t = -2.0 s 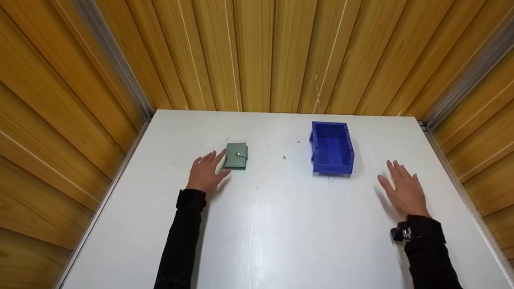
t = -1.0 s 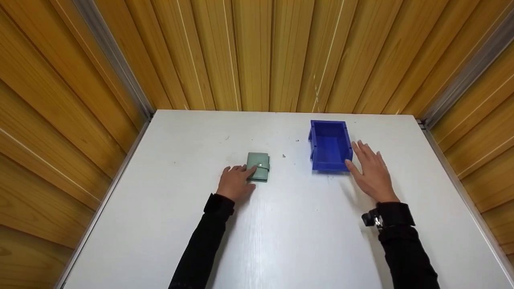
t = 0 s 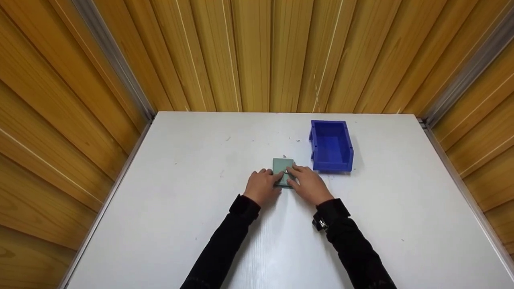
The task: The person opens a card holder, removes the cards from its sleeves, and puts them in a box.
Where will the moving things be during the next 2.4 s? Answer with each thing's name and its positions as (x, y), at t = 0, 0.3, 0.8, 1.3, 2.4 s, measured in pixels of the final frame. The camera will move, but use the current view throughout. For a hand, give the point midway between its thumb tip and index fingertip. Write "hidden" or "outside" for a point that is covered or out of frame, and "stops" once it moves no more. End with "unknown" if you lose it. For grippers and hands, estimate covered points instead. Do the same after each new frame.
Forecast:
left hand: (286, 184) (286, 183) (283, 182) (282, 180) (281, 169)
right hand: (291, 176) (291, 176) (291, 173) (299, 172) (316, 175)

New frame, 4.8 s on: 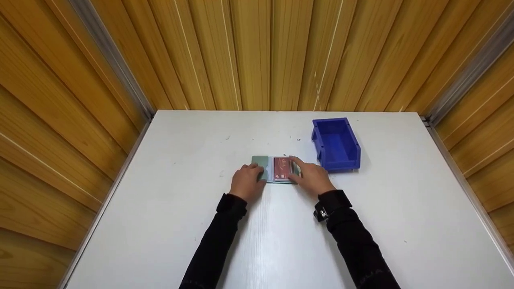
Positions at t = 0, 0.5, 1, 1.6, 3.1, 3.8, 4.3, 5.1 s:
red card: (282, 169) (282, 169) (282, 168) (281, 168) (265, 163) (272, 155) (277, 159) (342, 139)
left hand: (269, 177) (270, 175) (278, 173) (279, 171) (261, 165) (268, 159) (275, 163) (263, 169)
right hand: (295, 169) (290, 171) (290, 171) (291, 171) (291, 171) (294, 157) (284, 158) (352, 139)

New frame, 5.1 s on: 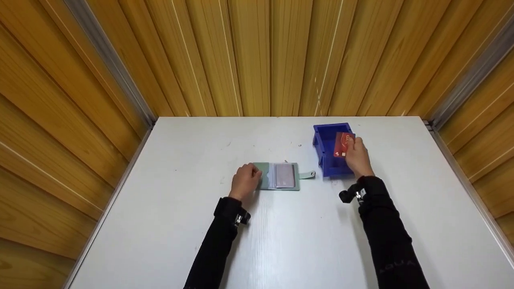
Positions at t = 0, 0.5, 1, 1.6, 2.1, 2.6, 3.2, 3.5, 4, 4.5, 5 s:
red card: (344, 144) (335, 151) (331, 156) (331, 160) (330, 160) (332, 162) stops
right hand: (353, 144) (344, 150) (338, 158) (343, 158) (341, 157) (310, 143) (289, 172) (288, 174) (293, 177) (275, 176) (277, 178)

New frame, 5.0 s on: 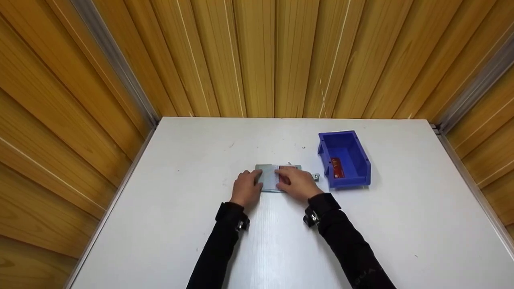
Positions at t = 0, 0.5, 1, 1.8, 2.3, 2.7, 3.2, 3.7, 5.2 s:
red card: (284, 178) (284, 178) (284, 178) (287, 177) (287, 177) (286, 177) (282, 177) (267, 175) (279, 162)
left hand: (266, 180) (265, 180) (267, 181) (283, 180) (284, 179) (283, 179) (279, 178) (264, 176) (275, 165)
right hand: (280, 181) (297, 178) (296, 179) (297, 179) (296, 180) (296, 180) (296, 180) (296, 181) (285, 161)

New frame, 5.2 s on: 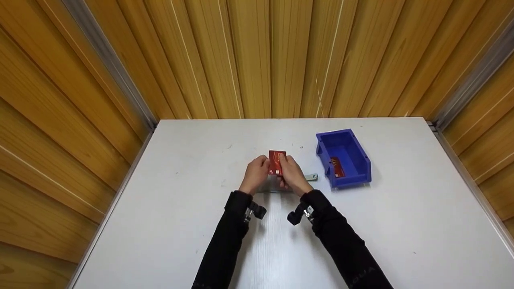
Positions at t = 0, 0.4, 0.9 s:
red card: (277, 162) (277, 163) (316, 146)
right hand: (284, 161) (284, 162) (325, 146)

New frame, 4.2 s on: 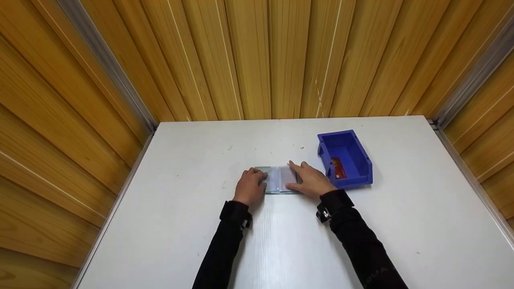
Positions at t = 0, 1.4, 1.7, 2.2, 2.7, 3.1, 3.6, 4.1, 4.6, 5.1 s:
left hand: (270, 182) (270, 182) (269, 180) (267, 168) (268, 179) (268, 179) (268, 179) (268, 179) (269, 179) (281, 180)
right hand: (292, 176) (294, 183) (293, 178) (277, 184) (285, 180) (291, 180) (296, 180) stops

